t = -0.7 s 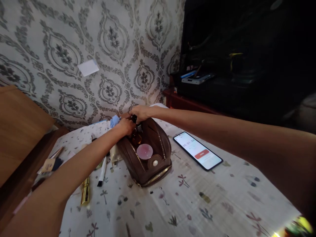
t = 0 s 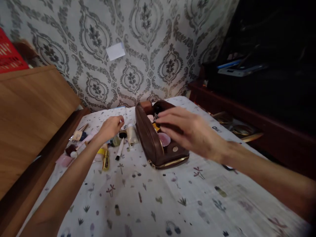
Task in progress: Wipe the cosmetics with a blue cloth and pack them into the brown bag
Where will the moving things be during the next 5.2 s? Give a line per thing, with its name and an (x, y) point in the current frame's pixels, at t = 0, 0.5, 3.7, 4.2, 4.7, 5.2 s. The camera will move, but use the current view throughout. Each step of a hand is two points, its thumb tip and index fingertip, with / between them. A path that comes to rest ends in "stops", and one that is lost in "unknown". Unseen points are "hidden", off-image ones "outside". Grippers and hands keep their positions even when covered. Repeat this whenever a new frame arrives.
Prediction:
blue cloth: hidden hidden hidden (128, 171) (115, 178) (116, 195)
dark bottle with silver cap: hidden hidden (134, 173) (135, 171) (127, 171) (128, 182)
left hand: (122, 122)/(124, 123) (114, 140)/(114, 139) unknown
right hand: (162, 127)/(154, 124) (134, 178)/(130, 182) (137, 172)/(134, 160) (133, 172)/(139, 168) (135, 170)/(137, 162) (133, 182)/(138, 171)

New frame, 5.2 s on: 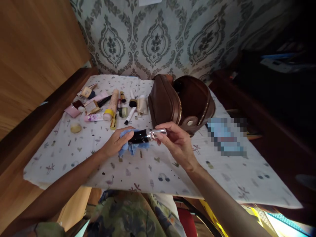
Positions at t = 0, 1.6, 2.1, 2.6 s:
blue cloth: (129, 144) (137, 152) (151, 146) hidden
dark bottle with silver cap: (145, 136) (165, 147) (174, 147) (242, 113)
left hand: (135, 131)/(138, 138) (140, 138)/(137, 133) (151, 119)/(149, 128) unknown
right hand: (157, 133)/(157, 129) (207, 162)/(200, 147) (201, 174)/(203, 161) (270, 119)/(273, 106)

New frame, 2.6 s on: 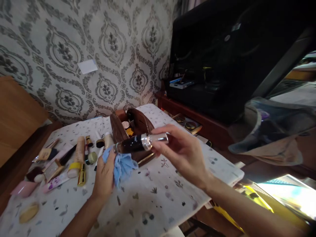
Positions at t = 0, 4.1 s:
dark bottle with silver cap: (139, 143) (133, 122)
brown leather cosmetic bag: (133, 130) (136, 143)
right hand: (151, 142)/(150, 133) (134, 116)/(131, 118)

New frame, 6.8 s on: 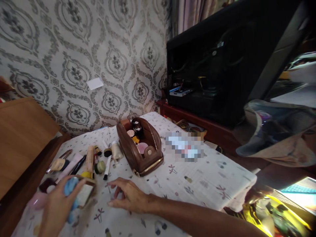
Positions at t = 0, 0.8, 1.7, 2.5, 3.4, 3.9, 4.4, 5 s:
blue cloth: (74, 185) (100, 200) (104, 217) (103, 213) (93, 220) (113, 204) (91, 223) (96, 225)
gold glittery square compact: hidden (110, 199) (116, 205) (118, 205) (112, 206) (123, 195) (112, 205) (113, 203)
right hand: (107, 209)/(106, 188) (111, 208)/(114, 202) (114, 188)/(112, 190) (113, 205)/(112, 192) (112, 214)/(111, 193) (110, 222)/(117, 212) (111, 219)/(109, 205) (112, 208)/(110, 199)

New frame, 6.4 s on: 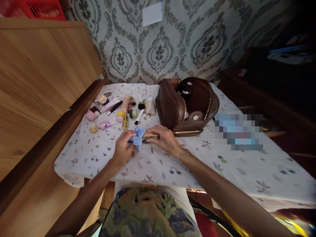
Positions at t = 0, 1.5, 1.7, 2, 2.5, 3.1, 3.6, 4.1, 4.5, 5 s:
blue cloth: (138, 138) (152, 132) (142, 120) (147, 132) (160, 124) (149, 137) (148, 131) (175, 103) (177, 109) (177, 109)
gold glittery square compact: (150, 137) (152, 122) (155, 129) (153, 134) (168, 128) (158, 130) (162, 130) (205, 93) (211, 87) hidden
left hand: (133, 140)/(139, 136) (148, 142)/(155, 136) (143, 130)/(140, 119) (153, 130)/(149, 123) (160, 137)/(167, 126) (157, 134)/(152, 123) (154, 118)/(153, 122) (180, 88)/(184, 86) (175, 102)/(190, 97) (175, 104)/(191, 97)
right hand: (145, 140)/(144, 134) (163, 118)/(153, 123) (161, 119)/(150, 125) (155, 123)/(146, 129) (165, 119)/(162, 122) (163, 120)/(154, 121) (168, 127)/(172, 132) (218, 87)/(208, 92) (211, 83)/(214, 88) (196, 98)/(192, 100)

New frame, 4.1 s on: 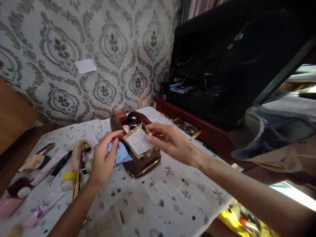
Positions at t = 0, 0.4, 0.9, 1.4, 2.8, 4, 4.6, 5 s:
blue cloth: (120, 153) (125, 158) stops
gold glittery square compact: (139, 142) (144, 127) hidden hidden hidden hidden (136, 134) (136, 134)
brown leather cosmetic bag: (137, 148) (137, 144) (134, 144) stops
left hand: (118, 137)/(123, 132) (122, 148)/(133, 141) stops
right hand: (145, 136)/(142, 136) (144, 124)/(147, 126) (141, 133)/(139, 135) (139, 135)/(134, 129) (142, 134)/(134, 129) (137, 128)/(132, 125) (137, 123)/(136, 122) (137, 122)/(135, 122)

